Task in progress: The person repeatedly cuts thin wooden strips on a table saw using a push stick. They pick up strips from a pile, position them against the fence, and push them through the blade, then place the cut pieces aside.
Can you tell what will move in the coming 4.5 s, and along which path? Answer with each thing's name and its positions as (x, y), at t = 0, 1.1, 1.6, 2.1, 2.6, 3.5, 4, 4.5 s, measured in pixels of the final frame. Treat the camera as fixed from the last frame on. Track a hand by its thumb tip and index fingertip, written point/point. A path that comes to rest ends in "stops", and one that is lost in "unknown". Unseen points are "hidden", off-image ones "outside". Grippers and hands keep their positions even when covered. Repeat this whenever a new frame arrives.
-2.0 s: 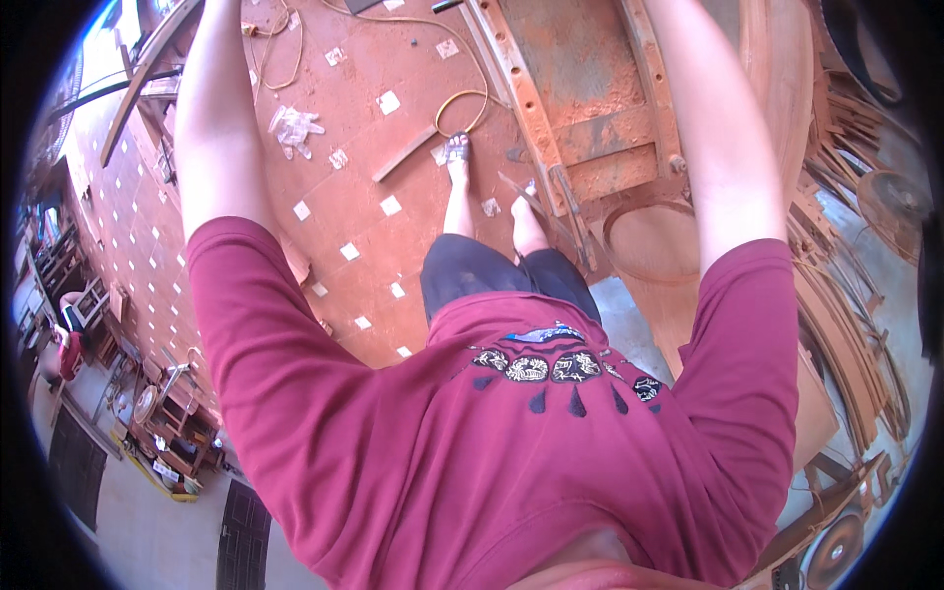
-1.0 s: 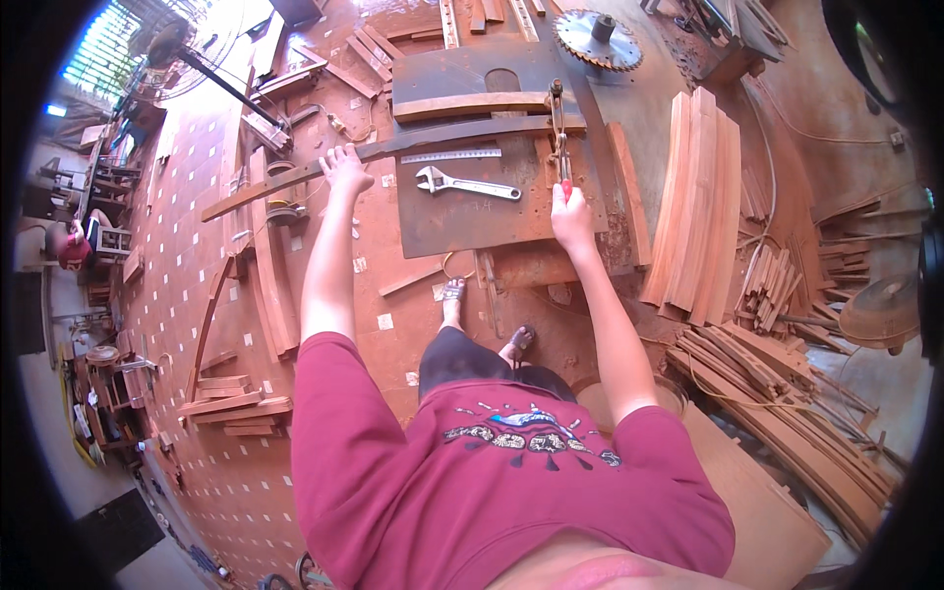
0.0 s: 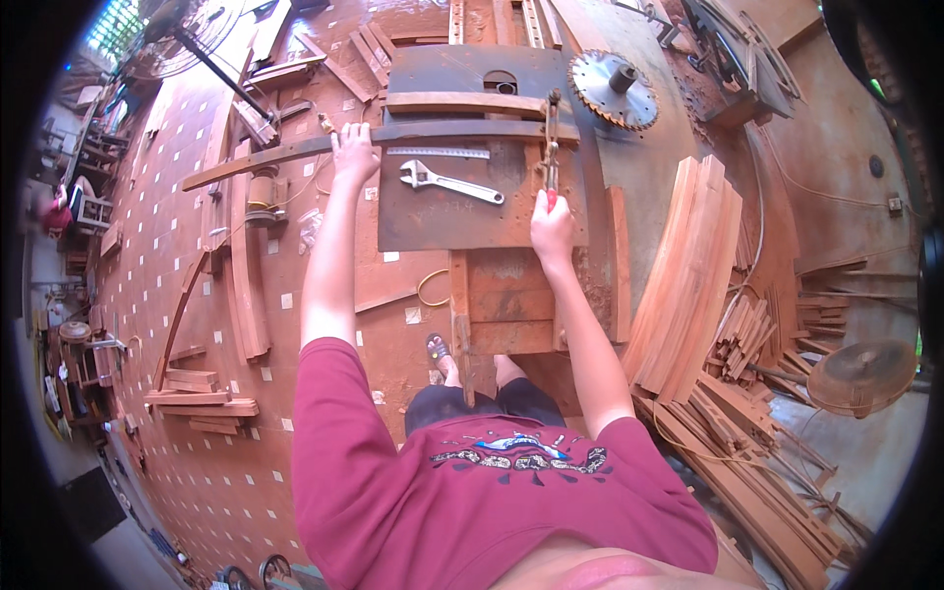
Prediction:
short curved wooden strip: (472, 102) (486, 37) (473, 85) (476, 133) (476, 144) (475, 67) (478, 41) (478, 59)
metal sliding saw table: (475, 165) (486, 86) (477, 141) (474, 203) (475, 216) (478, 122) (482, 90) (483, 114)
red-handled toggle clamp: (552, 159) (546, 71) (550, 138) (560, 201) (559, 214) (552, 117) (545, 79) (548, 104)
long dark curved guide fence: (376, 134) (396, 57) (379, 113) (371, 169) (378, 179) (383, 95) (393, 65) (386, 86)
left hand: (370, 153)/(365, 123) (384, 82)/(381, 53) (379, 131)/(369, 104) (379, 180)/(366, 151) (376, 192)/(362, 162) (380, 109)/(372, 87) (385, 80)/(377, 59) (379, 101)/(375, 77)
right hand: (543, 191)/(545, 206) (539, 92)/(542, 108) (543, 165)/(545, 180) (550, 235)/(551, 248) (550, 251)/(552, 265) (544, 144)/(547, 159) (538, 104)/(543, 119) (540, 129)/(544, 144)

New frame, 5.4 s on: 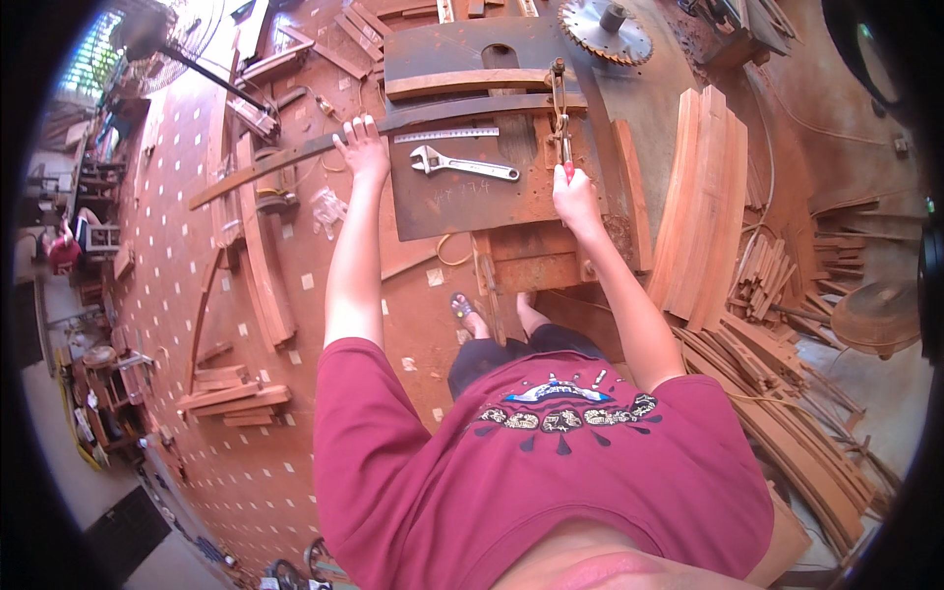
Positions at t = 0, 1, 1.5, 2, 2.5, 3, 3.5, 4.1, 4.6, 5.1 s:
short curved wooden strip: (475, 80) (483, 79) (508, 80) (506, 83) (501, 82) (504, 87) (504, 91) (502, 70) (483, 35) (479, 16)
metal sliding saw table: (487, 147) (492, 149) (492, 149) (492, 149) (492, 149) (492, 149) (491, 150) (488, 121) (487, 78) (485, 54)
red-handled toggle clamp: (563, 133) (567, 134) (567, 134) (569, 133) (565, 132) (567, 134) (568, 133) (562, 107) (543, 61) (538, 37)
long dark curved guide fence: (381, 127) (375, 130) (375, 130) (375, 130) (375, 130) (375, 130) (375, 130) (379, 105) (382, 65) (381, 46)
left hand: (379, 143)/(365, 117) (419, 90)/(398, 81) (454, 91)/(444, 77) (447, 95)/(449, 81) (507, 84)/(502, 71) (528, 93)/(516, 81) (522, 90)/(516, 85) (471, 65)/(457, 61) (426, 47)/(407, 45) (426, 28)/(405, 24)
right hand: (558, 164)/(564, 184) (569, 167)/(576, 194) (564, 173)/(572, 198) (566, 175)/(570, 194) (563, 173)/(569, 197) (565, 176)/(569, 194) (563, 174)/(569, 193) (557, 143)/(563, 160) (541, 90)/(547, 108) (533, 62)/(539, 78)

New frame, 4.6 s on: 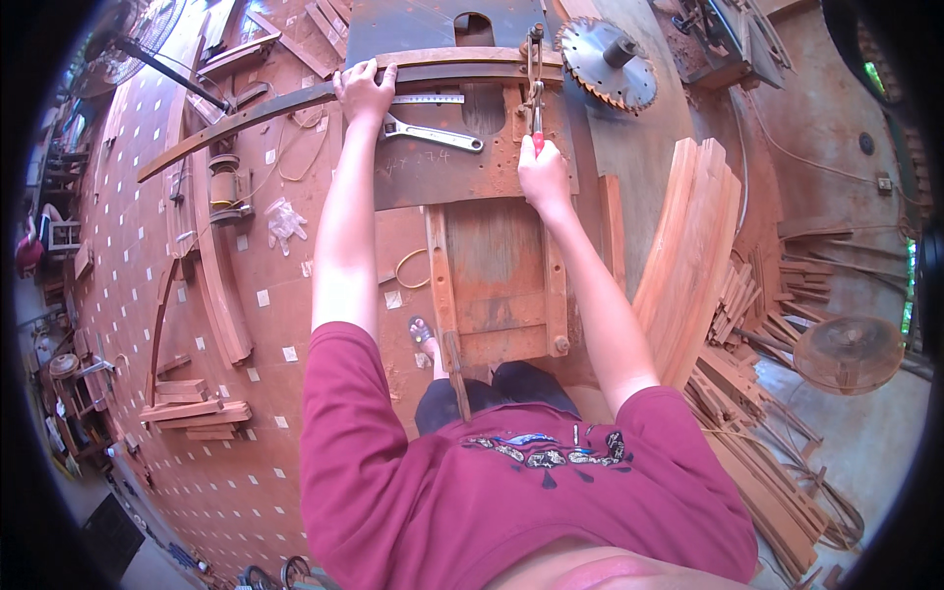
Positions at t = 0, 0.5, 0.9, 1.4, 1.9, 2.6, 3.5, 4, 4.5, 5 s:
short curved wooden strip: (465, 55) (462, 29) (469, 16) (466, 37) (463, 91) (483, 126) (483, 130) (480, 134) stops
metal sliding saw table: (465, 115) (464, 83) (467, 70) (469, 108) (463, 176) (463, 208) stops
red-handled toggle clamp: (534, 100) (531, 68) (531, 53) (535, 92) (539, 175) (544, 206) stops
long dark curved guide fence: (342, 87) (344, 60) (351, 46) (348, 79) (341, 148) (342, 170) stops
left hand: (396, 66)/(374, 60) (399, 40)/(375, 33) (398, 25)/(379, 13) (401, 60)/(377, 44) (391, 128)/(370, 112) (488, 126)/(476, 114) (483, 131)/(483, 117) (481, 133)/(482, 125) stops
right hand: (527, 138)/(531, 156) (522, 100)/(525, 117) (522, 84)/(524, 100) (527, 128)/(528, 142) (529, 218)/(530, 231) (534, 255)/(538, 264) (534, 253)/(536, 263) (535, 255)/(536, 266) stops

